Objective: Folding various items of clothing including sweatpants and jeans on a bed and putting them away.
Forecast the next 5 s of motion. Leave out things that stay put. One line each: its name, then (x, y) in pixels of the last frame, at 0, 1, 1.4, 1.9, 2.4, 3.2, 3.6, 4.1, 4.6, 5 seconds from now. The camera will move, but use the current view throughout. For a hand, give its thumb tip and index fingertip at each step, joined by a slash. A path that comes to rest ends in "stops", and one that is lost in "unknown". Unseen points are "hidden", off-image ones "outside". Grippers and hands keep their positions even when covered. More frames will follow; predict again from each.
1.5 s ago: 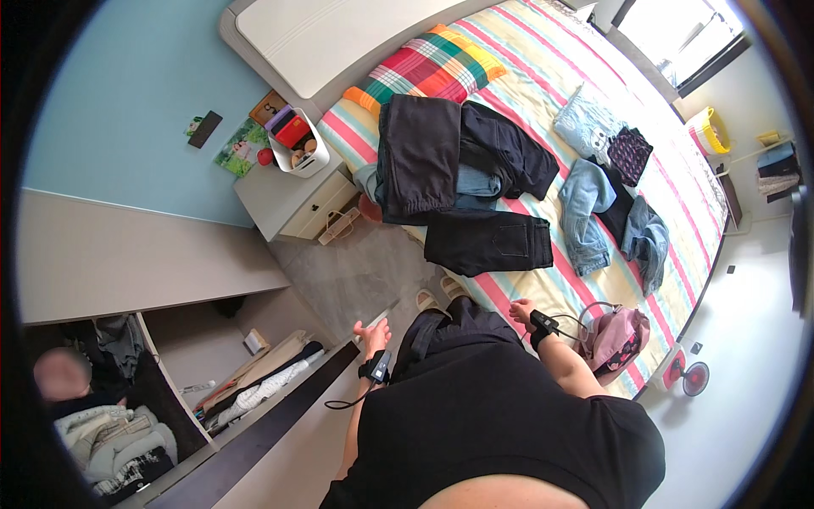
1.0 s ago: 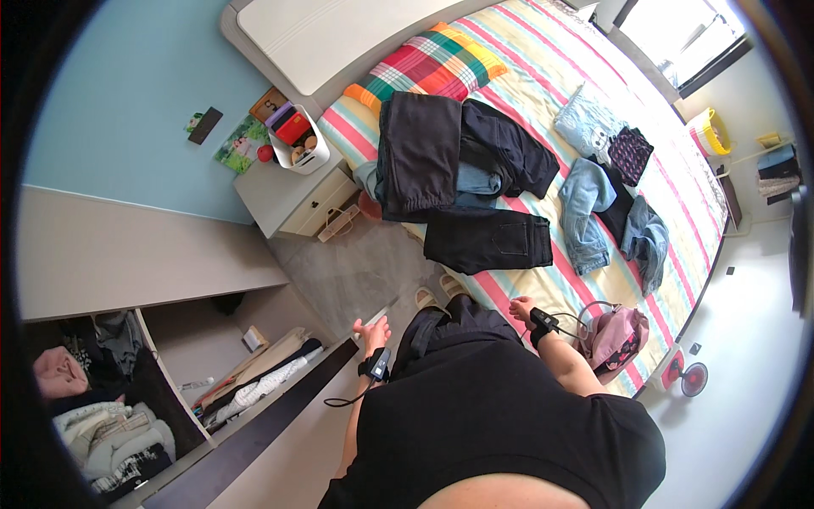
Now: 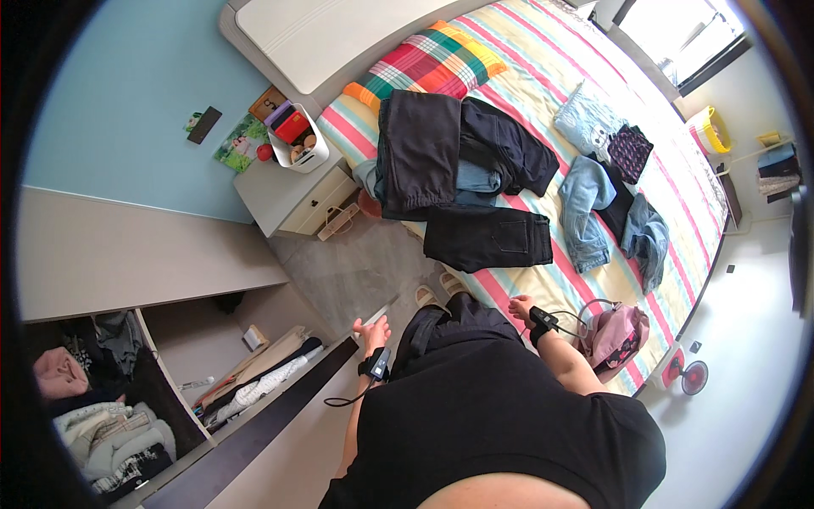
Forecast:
left hand: (383, 318)/(360, 319) (384, 318)/(361, 319) (385, 318)/(363, 319) (386, 318)/(363, 318) (387, 339)/(361, 335) (424, 324)/(398, 314) (424, 324)/(396, 314) (418, 315)/(390, 304) (394, 324)/(365, 323) (387, 312)/(361, 310)
right hand: (510, 299)/(509, 300) (510, 299)/(510, 300) (511, 299)/(511, 300) (512, 302)/(511, 302) (531, 279)/(538, 279) (529, 247)/(533, 246) (531, 247)/(527, 241) (527, 253)/(526, 243) (527, 252)/(521, 237) (508, 245)/(503, 220)

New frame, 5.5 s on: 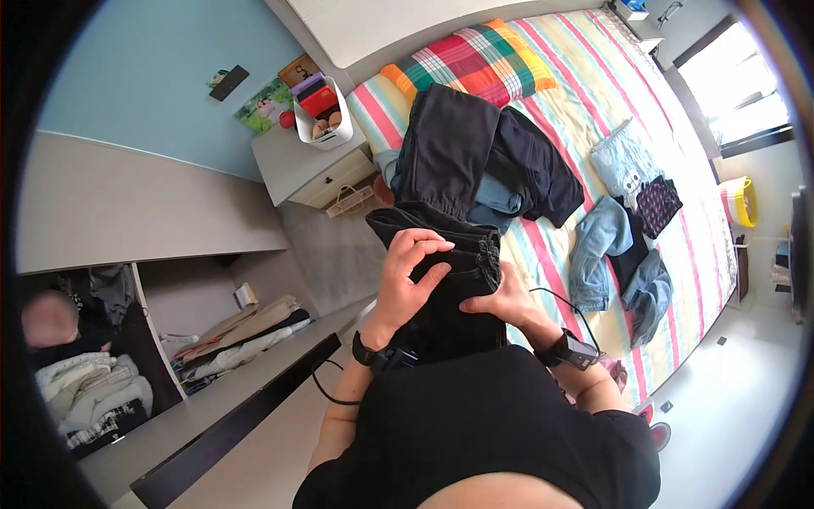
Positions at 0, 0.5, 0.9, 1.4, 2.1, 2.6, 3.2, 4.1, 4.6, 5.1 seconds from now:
folded black jeans: (445, 282) (442, 299) (437, 293) (443, 301) (450, 291) (395, 265) (307, 242) (250, 202) (208, 198) (204, 214)
plain beige wardrobe door: (153, 204) (153, 204) (153, 204) (153, 204) (153, 204) (153, 204) (153, 204) (153, 204) (122, 207) (127, 193)
left hand: (448, 266)/(447, 245) (446, 293)/(441, 283) (434, 295)/(428, 290) (457, 304)/(455, 284) (344, 313)/(328, 302) (353, 328)/(327, 314) (343, 324)/(312, 321) (173, 233)/(169, 246) (148, 251)/(150, 269) (161, 237)/(156, 251)
right hand: (467, 304)/(471, 269) (464, 311)/(466, 275) (465, 313)/(469, 275) (462, 314)/(469, 275) (487, 294)/(485, 266) (439, 265)/(440, 237) (324, 232)/(320, 214) (266, 188)/(257, 174) (219, 185)/(221, 171) (212, 199)/(217, 192)

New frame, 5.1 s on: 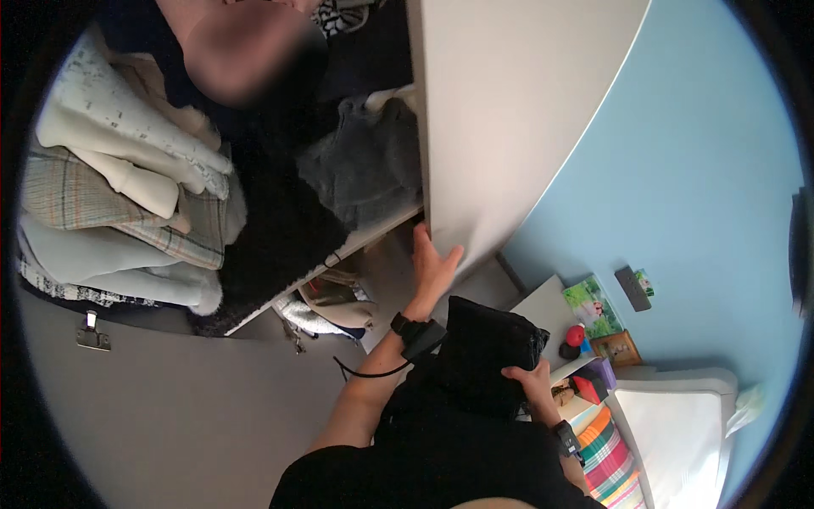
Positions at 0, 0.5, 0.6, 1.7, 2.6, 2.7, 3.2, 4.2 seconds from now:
folded black jeans: (490, 354) (467, 370) (449, 352) (436, 287) (451, 273) (450, 274) (451, 283) (434, 292)
plain beige wardrobe door: (515, 121) (584, 143) (596, 165) (643, 242) (590, 284) (576, 292) (534, 299) (534, 299)
left hand: (457, 246)/(432, 224) (507, 306)/(481, 271) (520, 322)/(496, 283) (512, 354)/(537, 303) (505, 329)/(530, 317) (503, 330)/(527, 317) (452, 255)/(456, 245) (398, 275)/(398, 270)
right hand: (508, 371)/(514, 357) (482, 382)/(487, 367) (472, 385)/(480, 362) (441, 303)/(461, 308) (450, 284)/(466, 284) (450, 284)/(465, 283) (458, 295)/(472, 289) (454, 315)/(467, 309)

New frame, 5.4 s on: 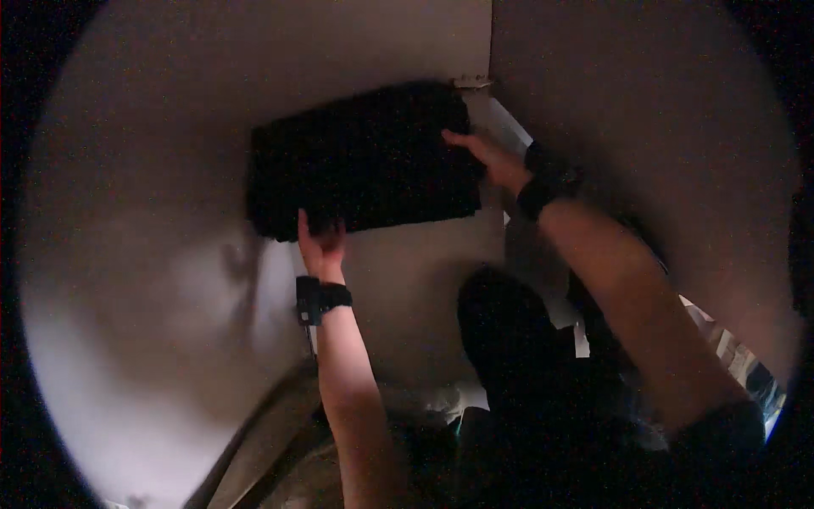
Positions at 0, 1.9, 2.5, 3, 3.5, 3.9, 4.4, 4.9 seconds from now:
folded black jeans: (369, 163) (350, 165) (469, 310) (477, 310) (486, 311) (483, 306) (460, 309) (480, 308)
left hand: (299, 217)/(308, 209) (336, 252)/(335, 244) (411, 349)/(411, 343) (406, 338)/(403, 334) (427, 336)/(417, 325) (410, 328)/(412, 322) (403, 320)/(390, 323) (390, 340)/(399, 329)
right hand: (444, 138)/(438, 142) (439, 210)/(402, 150) (585, 341)/(567, 338) (594, 346)/(571, 343) (614, 334)/(612, 304) (592, 350)/(586, 323) (566, 334)/(574, 308) (563, 332)/(561, 306)

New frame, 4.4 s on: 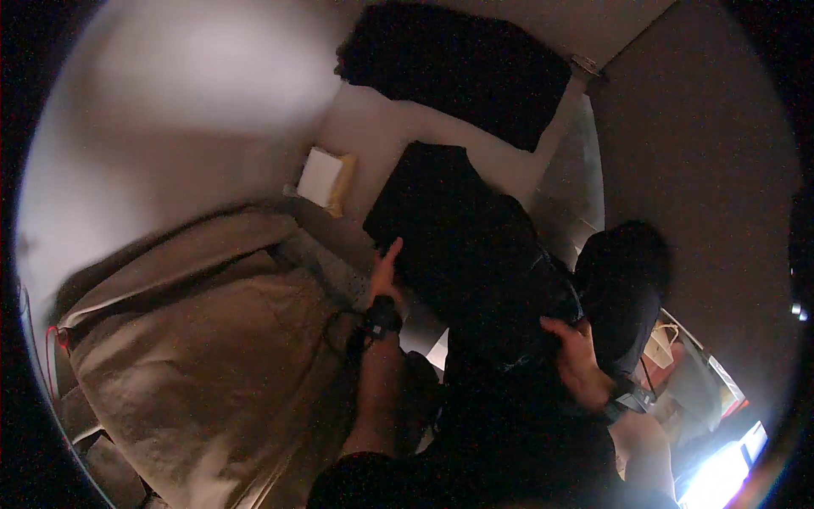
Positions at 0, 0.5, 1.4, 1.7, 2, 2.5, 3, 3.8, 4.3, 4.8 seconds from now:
folded black jeans: (468, 255) (490, 262) (487, 139) (494, 64) (478, 80) (463, 85) (481, 86) (452, 97) (436, 96) (478, 88)
left hand: (411, 241)/(394, 239) (392, 255)/(404, 249) (369, 153)/(358, 139) (392, 86)/(369, 61) (402, 86)/(403, 89) (374, 83)/(384, 83) (381, 83)/(395, 78) (362, 102)/(348, 92) (384, 108)/(358, 110) (437, 101)/(407, 98)
right hand: (549, 322)/(562, 303) (548, 318)/(554, 296) (585, 202)/(585, 182) (611, 94)/(595, 88) (565, 108)/(562, 106) (536, 131)/(537, 123) (563, 143)/(570, 124) (528, 148)/(533, 125) (511, 132)/(534, 117) (566, 113)/(560, 110)

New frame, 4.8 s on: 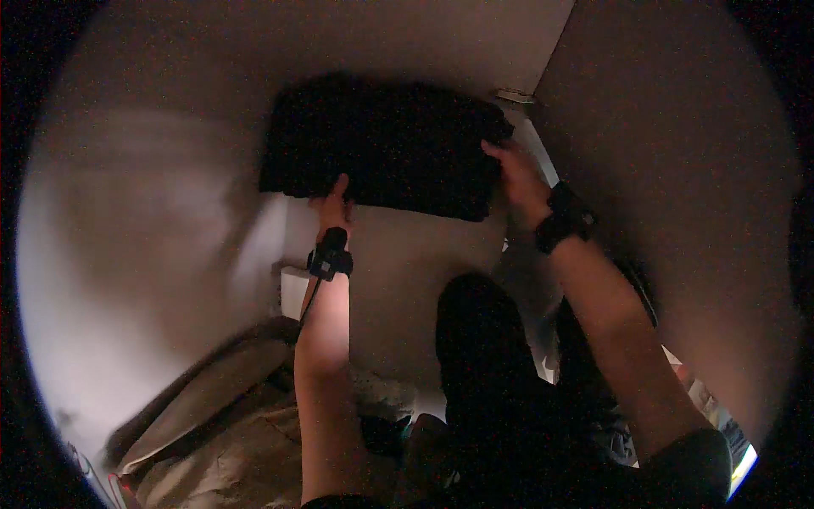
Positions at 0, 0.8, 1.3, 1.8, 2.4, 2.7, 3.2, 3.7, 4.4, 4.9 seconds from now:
folded black jeans: (382, 150) (398, 147) (366, 182) (350, 173) (350, 176) (350, 176) (350, 176) (350, 176) hidden hidden
left hand: (347, 180)/(323, 184) (359, 160)/(359, 162) (343, 195)/(288, 183) (369, 200)/(336, 172) (369, 207)/(346, 178) (361, 203)/(343, 173) (350, 218)/(338, 184) (420, 253)/(404, 204) outside/(571, 495) outside
right hand: (484, 140)/(480, 136) (506, 157)/(515, 149) (468, 197)/(484, 185) (438, 186)/(451, 177) (410, 330)/(408, 318) (466, 407)/(463, 393) (682, 414)/(693, 409) (700, 449)/(713, 467) (685, 444)/(716, 443) (673, 443)/(707, 440)

